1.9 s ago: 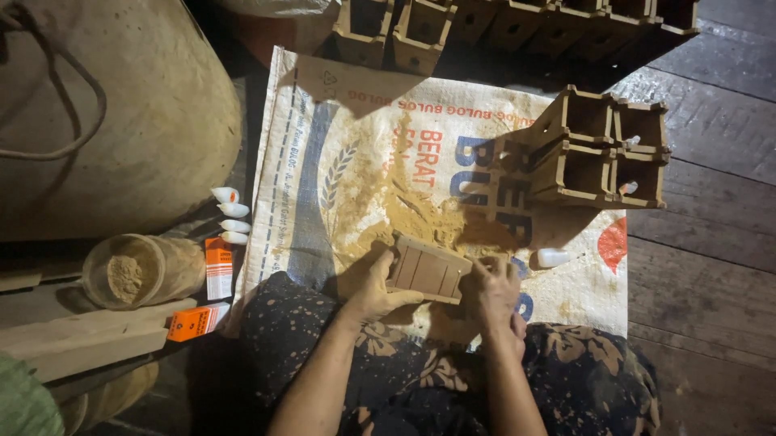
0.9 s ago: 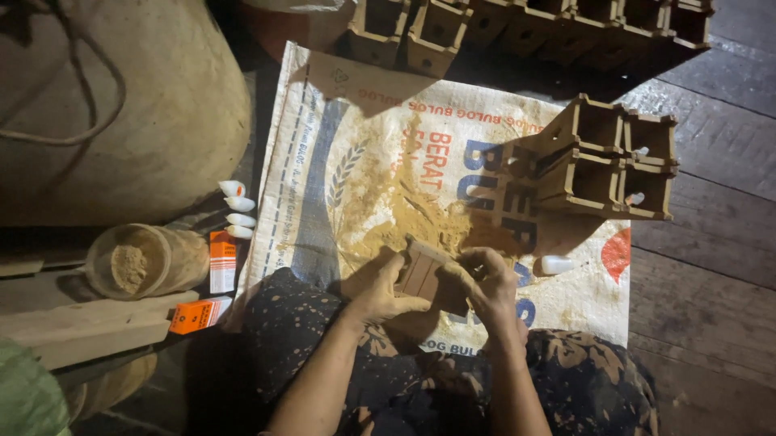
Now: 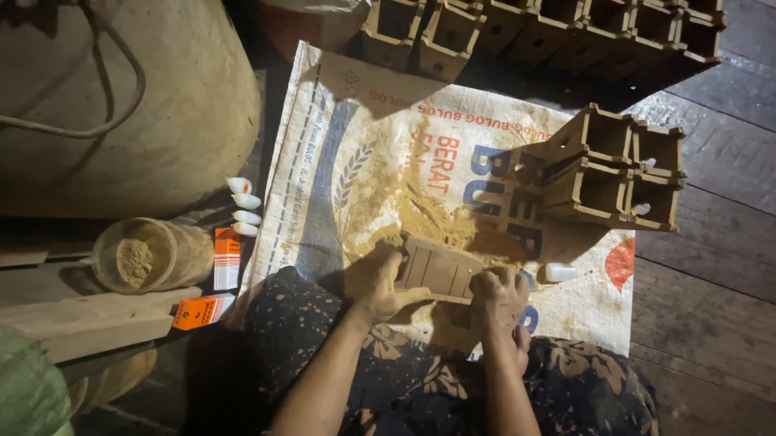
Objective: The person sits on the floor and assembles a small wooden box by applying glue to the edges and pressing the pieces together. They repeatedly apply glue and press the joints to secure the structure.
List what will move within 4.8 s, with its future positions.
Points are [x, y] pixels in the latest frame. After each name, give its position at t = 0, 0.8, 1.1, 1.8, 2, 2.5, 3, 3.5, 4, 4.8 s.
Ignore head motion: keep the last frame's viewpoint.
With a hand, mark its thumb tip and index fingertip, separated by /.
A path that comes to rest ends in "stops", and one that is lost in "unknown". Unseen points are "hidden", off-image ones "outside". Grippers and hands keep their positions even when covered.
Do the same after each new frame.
small grooved wooden box: [438, 270] [416, 248] [428, 257] [429, 268] [429, 269] [431, 271] [435, 266] [434, 268] [423, 272] [436, 268]
left hand: [420, 295]/[405, 266] [409, 272]/[398, 238] [422, 276]/[405, 243] [434, 297]/[414, 278] [431, 295]/[413, 277] [422, 297]/[417, 260] [435, 298]/[415, 271] [431, 292]/[411, 275] [420, 293]/[420, 259] [435, 287]/[421, 268]
right hand: [476, 279]/[479, 278] [480, 264]/[485, 258] [473, 271]/[474, 267] [436, 263]/[445, 256] [451, 256]/[453, 252] [447, 258]/[452, 248] [476, 273]/[481, 264] [484, 259]/[484, 261] [430, 257]/[440, 249] [480, 248]/[480, 246]

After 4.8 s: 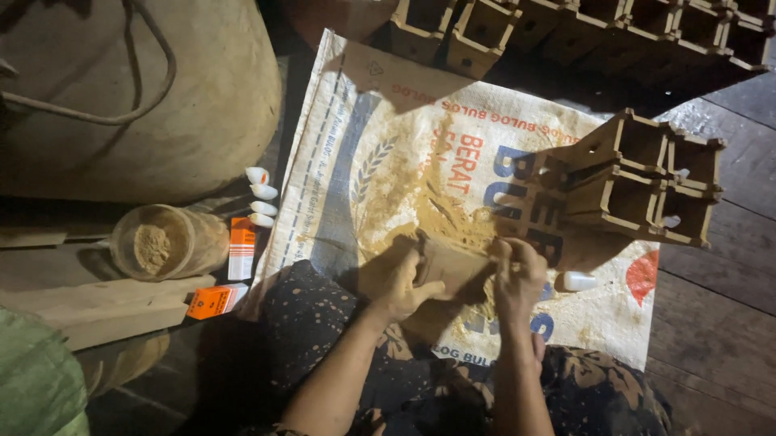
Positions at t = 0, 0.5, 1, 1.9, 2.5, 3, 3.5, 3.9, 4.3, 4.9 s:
small grooved wooden box: [452, 265] [436, 249] [446, 262] [441, 260] [442, 260] [446, 260] [443, 263] [447, 266] [444, 271] [442, 272]
left hand: [450, 285]/[437, 265] [413, 243]/[404, 227] [428, 260]/[412, 265] [405, 260]/[433, 243] [416, 257]/[440, 252] [410, 252]/[433, 234] [411, 253]/[425, 244] [411, 257]/[422, 241] [423, 259]/[427, 261] [427, 258]/[427, 243]
right hand: [498, 247]/[498, 245] [484, 298]/[474, 279] [475, 261]/[479, 265] [411, 269]/[423, 245] [417, 280]/[423, 250] [422, 277]/[426, 249] [457, 276]/[451, 264] [480, 289]/[478, 288] [460, 267]/[464, 263] [454, 255]/[463, 253]

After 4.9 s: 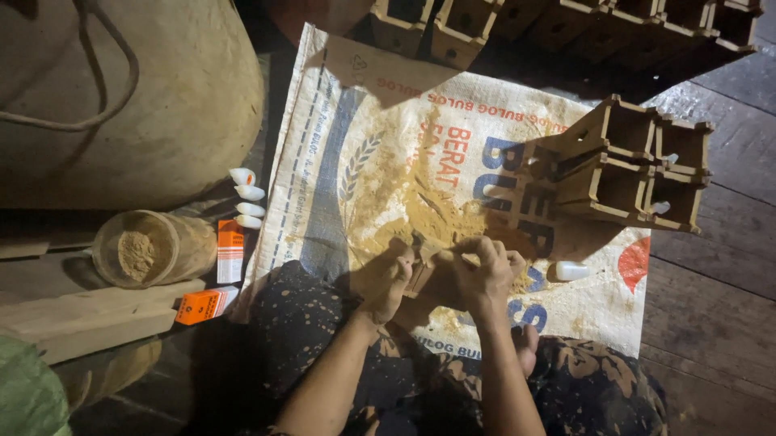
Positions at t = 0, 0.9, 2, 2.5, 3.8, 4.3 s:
left hand: [420, 255]/[421, 239] [400, 251]/[418, 244] [412, 246]/[419, 228] [408, 245]/[418, 230] [404, 247]/[409, 232] [410, 248]/[423, 230]
right hand: [448, 251]/[457, 249] [493, 266]/[494, 262] [482, 272]/[490, 258] [476, 271]/[486, 253] [467, 260]/[472, 255] [461, 259]/[466, 252]

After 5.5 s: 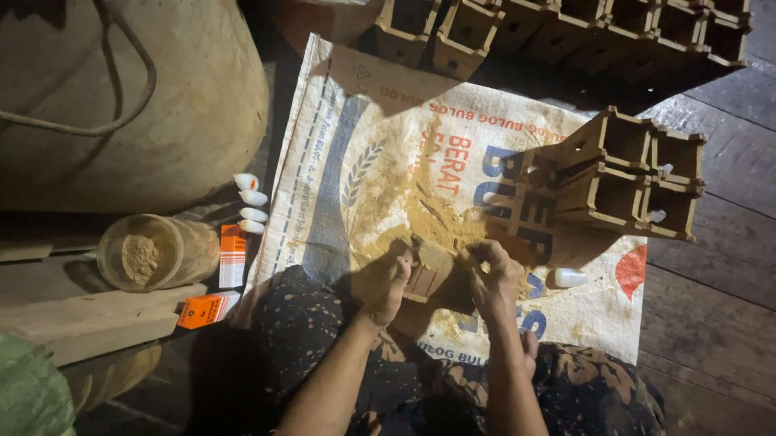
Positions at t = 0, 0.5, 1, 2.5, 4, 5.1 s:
small white glue bottle: [570, 277] [570, 277] [570, 277] [570, 280] [434, 298] [439, 277]
left hand: [408, 258]/[421, 254] [405, 254]/[419, 252] [401, 255]/[410, 243] [407, 251]/[420, 251] [419, 274]/[425, 245] [387, 266]/[420, 244]
right hand: [457, 258]/[466, 251] [493, 271]/[493, 262] [493, 270]/[498, 270] [577, 277]/[600, 285] [422, 296]/[435, 280] [443, 285]/[450, 271]

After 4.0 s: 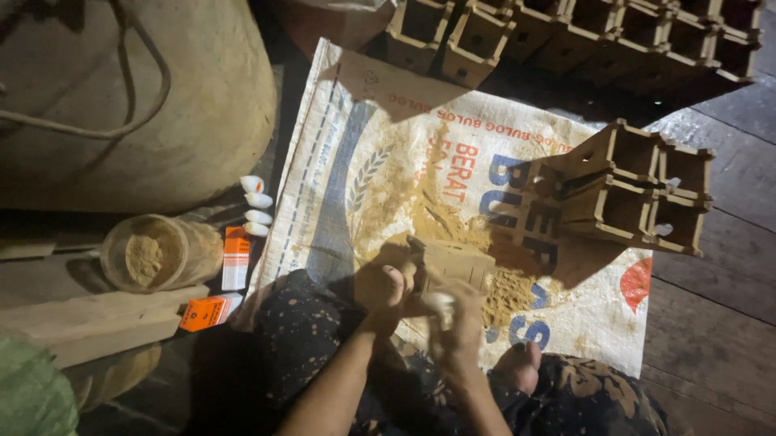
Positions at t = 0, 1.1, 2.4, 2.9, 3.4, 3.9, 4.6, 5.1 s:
small white glue bottle: [439, 303] [445, 282] [443, 283] [444, 283] [453, 281] [443, 279] [446, 280] [453, 283]
left hand: [422, 278]/[429, 248] [390, 268]/[423, 247] [396, 271]/[424, 247] stops
right hand: [425, 300]/[438, 284] [446, 289]/[454, 276] [446, 287]/[451, 276] [446, 287]/[452, 276] [453, 285]/[460, 274] [450, 288]/[452, 272] [451, 287]/[454, 273] [455, 289]/[460, 276]

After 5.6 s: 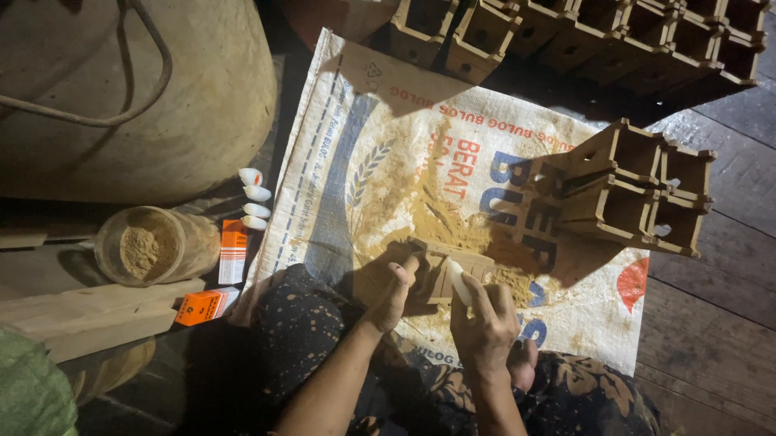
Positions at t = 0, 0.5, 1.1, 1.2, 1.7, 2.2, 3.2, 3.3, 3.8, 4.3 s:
small white glue bottle: [460, 282] [466, 285] [472, 285] [473, 287] [478, 288] [484, 289] [496, 290] [497, 291] [533, 285] [581, 287]
left hand: [397, 266]/[428, 247] [393, 269]/[430, 265] [393, 269]/[429, 255] [392, 270]/[430, 260] [392, 268]/[426, 271] [391, 269]/[422, 279] [391, 270]/[429, 256] [390, 269]/[431, 266] [399, 269]/[417, 283] [451, 308]/[438, 277]
right hand: [461, 288]/[466, 273] [467, 289]/[473, 274] [473, 291]/[478, 276] [473, 292]/[479, 277] [476, 295]/[484, 278] [483, 293]/[487, 281] [495, 292]/[501, 282] [495, 291]/[502, 282] [531, 288]/[544, 289] [569, 286]/[590, 291]

